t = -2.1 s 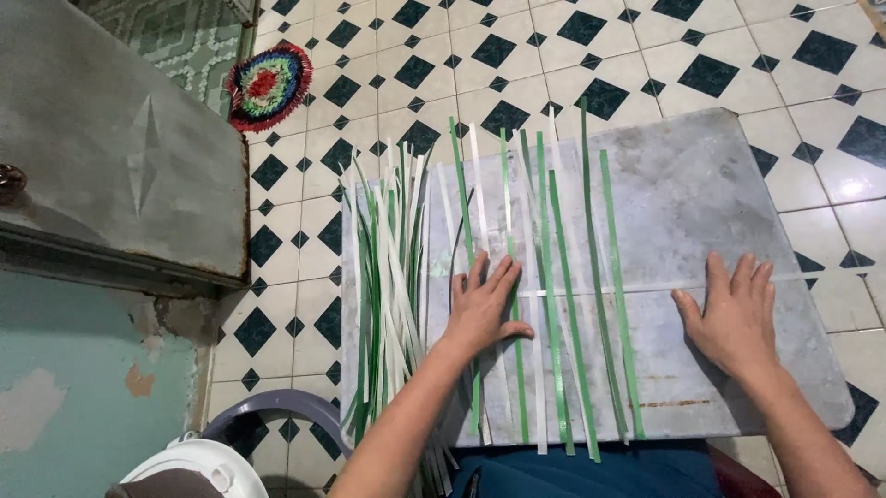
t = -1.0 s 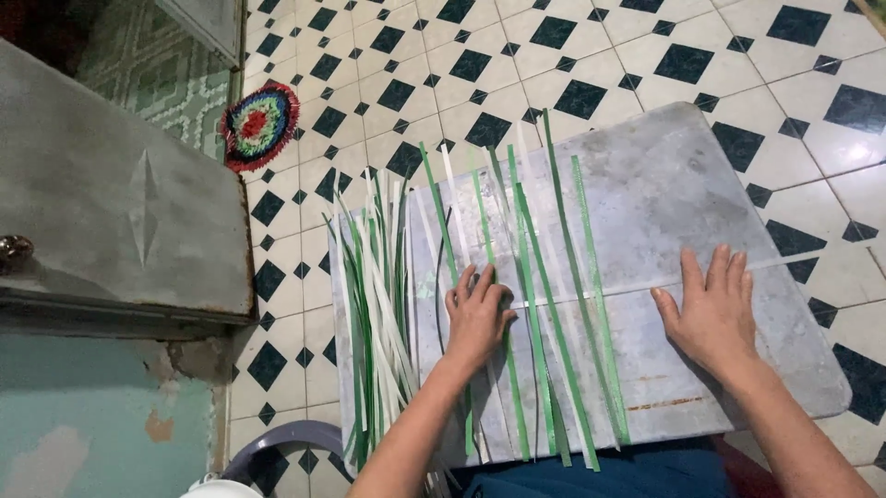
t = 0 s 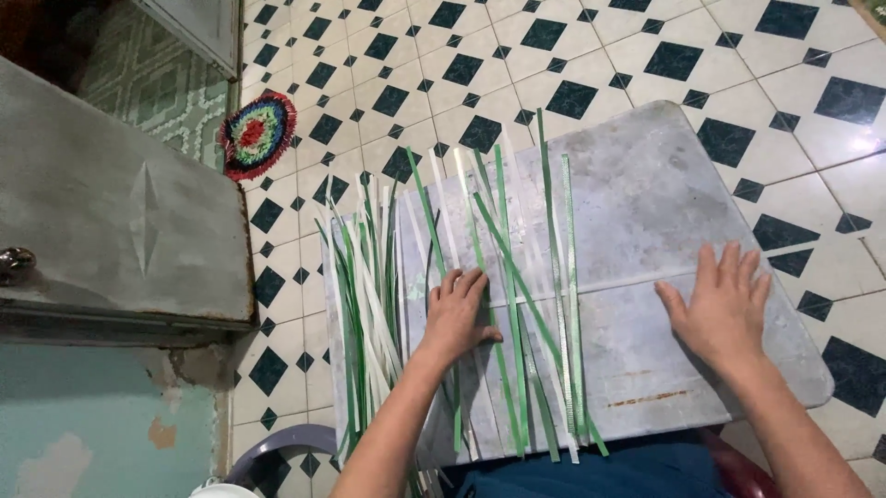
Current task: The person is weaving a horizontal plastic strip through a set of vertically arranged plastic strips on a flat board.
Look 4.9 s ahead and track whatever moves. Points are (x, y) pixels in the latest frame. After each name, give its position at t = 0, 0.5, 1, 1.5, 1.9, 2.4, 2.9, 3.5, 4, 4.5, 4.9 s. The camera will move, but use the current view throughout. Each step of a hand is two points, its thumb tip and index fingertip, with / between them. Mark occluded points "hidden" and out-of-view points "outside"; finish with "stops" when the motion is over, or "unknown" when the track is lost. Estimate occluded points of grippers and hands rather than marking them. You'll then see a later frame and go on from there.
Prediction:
left hand: (499, 339)/(482, 275) (504, 338)/(500, 283) (501, 343)/(489, 278) (466, 345)/(451, 300) (468, 339)/(456, 293) (461, 308)/(471, 292) (466, 311)/(470, 306) (502, 327)/(492, 292) (458, 350)/(437, 292) (477, 350)/(459, 287) (485, 351)/(459, 277)
right hand: (661, 285)/(707, 247) (645, 296)/(682, 257) (641, 299)/(669, 260) (642, 303)/(670, 265) stops

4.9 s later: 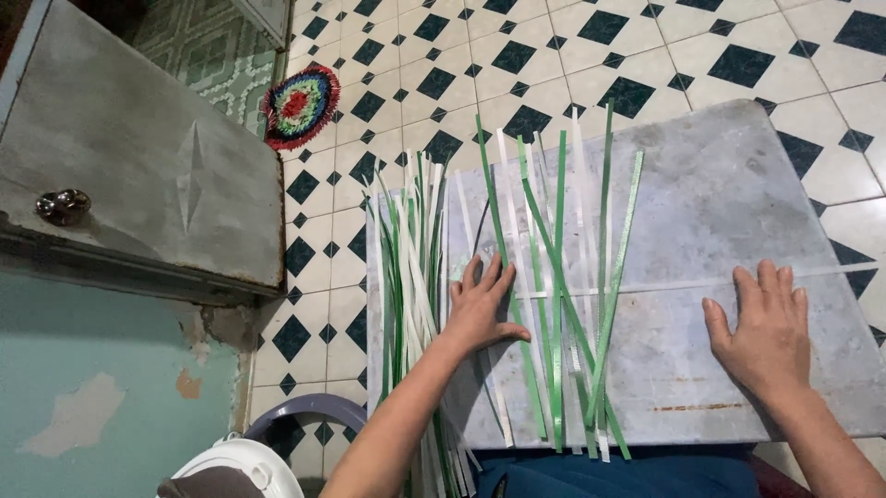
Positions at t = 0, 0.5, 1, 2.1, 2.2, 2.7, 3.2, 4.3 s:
long translucent white plastic strip: (709, 282) (698, 287) (688, 288) stops
dark green plastic strip: (471, 293) (472, 294) (472, 294) (476, 304) (477, 303) (478, 310) (483, 305) (508, 302)
white plastic strip: (480, 304) (481, 306) (481, 305) (496, 304) (496, 304) (496, 304) (514, 302) (514, 302)
left hand: (530, 339)/(511, 262) (534, 342)/(511, 263) (536, 340)/(512, 261) (510, 340)/(488, 281) (501, 317)/(484, 298) (500, 335)/(491, 346) (499, 326)/(488, 327) (507, 320)/(499, 301)
right hand: (710, 305)/(738, 274) (720, 288)/(726, 284) (696, 289)/(699, 287) stops

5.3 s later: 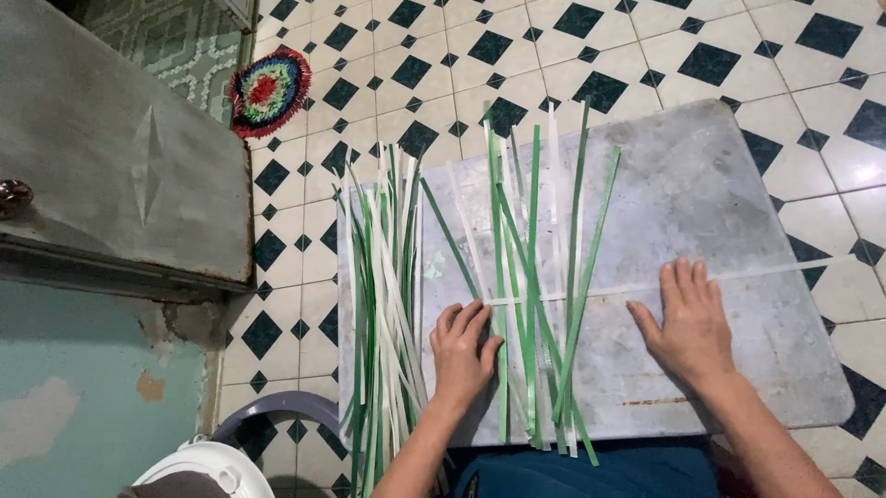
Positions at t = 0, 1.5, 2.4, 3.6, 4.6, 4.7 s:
long translucent white plastic strip: (651, 285) (604, 290) (578, 293) (574, 298) (564, 298) (556, 301)
green plastic strip: (586, 284) (600, 286) (606, 286) stops
green plastic strip: (545, 324) hidden (574, 337) (565, 327) stops
left hand: (498, 337)/(488, 307) (607, 354)/(594, 275) (610, 355)/(598, 274) (602, 336)/(560, 257) (558, 363)/(532, 272) (563, 360)/(537, 273)
right hand: (634, 306)/(668, 265) (600, 308)/(609, 267) (608, 305)/(612, 267) (610, 304)/(606, 263) (569, 324)/(569, 277) (560, 328)/(558, 279)

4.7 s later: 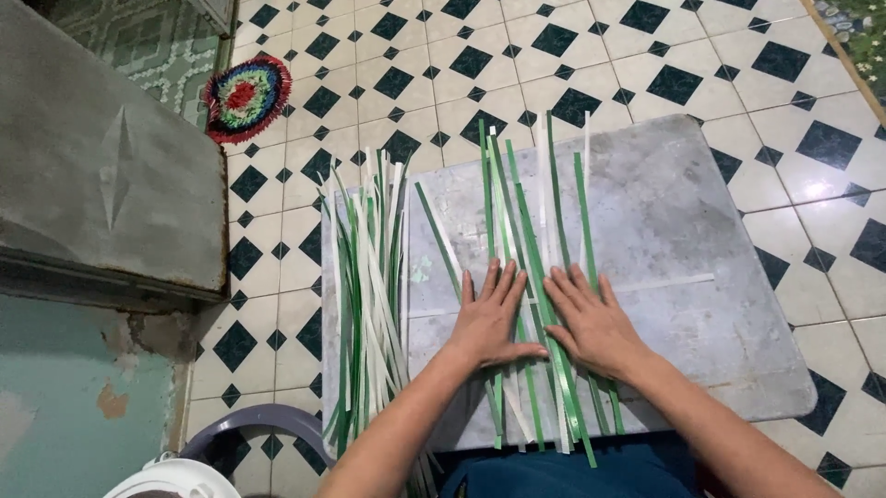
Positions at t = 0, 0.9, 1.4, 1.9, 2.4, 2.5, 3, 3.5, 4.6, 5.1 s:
dark green plastic strip: (568, 263) (570, 264) (580, 264) (586, 261) stops
green plastic strip: (551, 325) (557, 322) (568, 322) (561, 321) (556, 313) (554, 313) (567, 313) (571, 311) stops
left hand: (550, 356)/(524, 273) (567, 359)/(544, 277) (563, 357)/(540, 275) (567, 349)/(548, 270) (573, 348)/(548, 267) (574, 347)/(546, 267) (566, 342)/(545, 264) (564, 337)/(544, 259) (553, 323)/(538, 259) (554, 327)/(538, 259)
right hand: (546, 327)/(543, 279) (545, 337)/(555, 275) (552, 332)/(552, 281) (566, 330)/(559, 280) (557, 322)/(550, 278) (556, 320)/(549, 278) (564, 315)/(557, 278) (568, 310)/(560, 273) (554, 327)/(546, 282) (561, 317)/(548, 274)

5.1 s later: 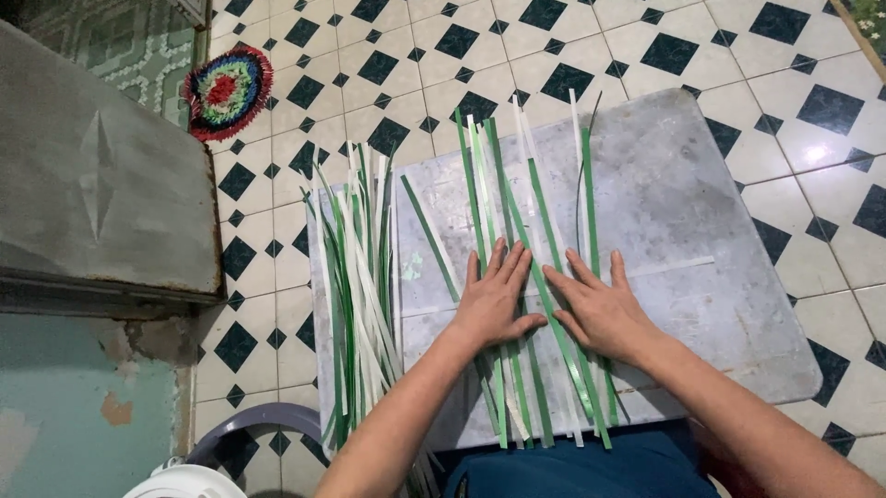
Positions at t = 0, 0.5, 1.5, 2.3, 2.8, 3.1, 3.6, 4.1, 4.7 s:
left hand: (549, 322)/(530, 252) (548, 321)/(542, 259) (560, 329)/(536, 257) (533, 341)/(509, 266) (527, 342)/(505, 265) (522, 342)/(502, 268) (516, 345)/(494, 267) (518, 345)/(488, 261) (507, 341)/(484, 268)
right hand: (556, 310)/(540, 267) (556, 302)/(541, 253) (552, 305)/(543, 248) (531, 323)/(518, 288) (532, 322)/(522, 297) (533, 322)/(524, 297) (523, 328)/(506, 299) (522, 325)/(504, 297) (514, 324)/(497, 300)

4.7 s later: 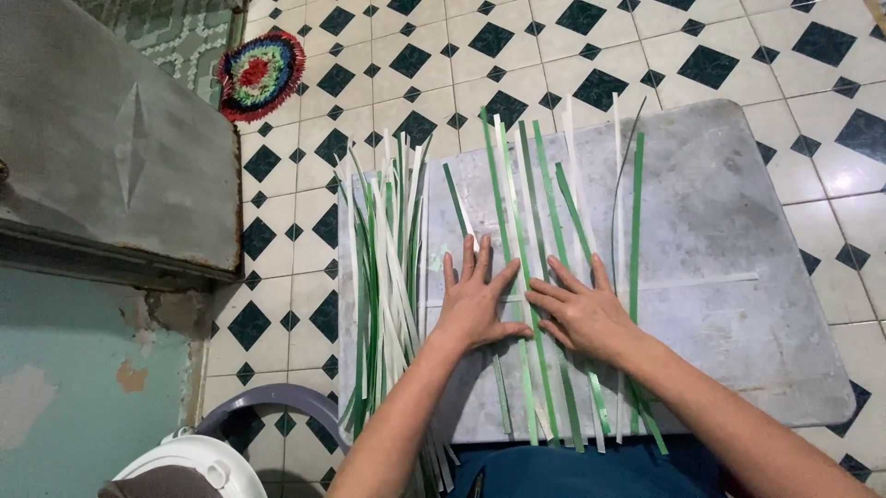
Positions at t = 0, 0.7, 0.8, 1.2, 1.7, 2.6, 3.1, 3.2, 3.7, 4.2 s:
dark green plastic strip: (479, 293) (479, 294) (479, 294) (479, 292) (480, 293) (489, 291) (494, 290) (496, 290) stops
white plastic strip: (487, 290) (487, 291) (487, 291) (489, 289) (494, 290) (499, 288) (502, 287) stops
left hand: (536, 338)/(517, 264) (526, 341)/(493, 256) (522, 342)/(487, 258) (518, 346)/(497, 256) (514, 345)/(494, 254) (508, 348)/(488, 255) (514, 344)/(491, 253) (515, 344)/(492, 252) (565, 331)/(550, 261) (591, 337)/(576, 270)
right hand: (542, 322)/(527, 296) (538, 324)/(525, 299) (538, 324)/(525, 299) (538, 324)/(525, 300) (540, 325)/(525, 300) (538, 322)/(524, 300) (537, 322)/(524, 299) (539, 321)/(527, 298) (663, 322)/(672, 322) (635, 405)/(667, 422)

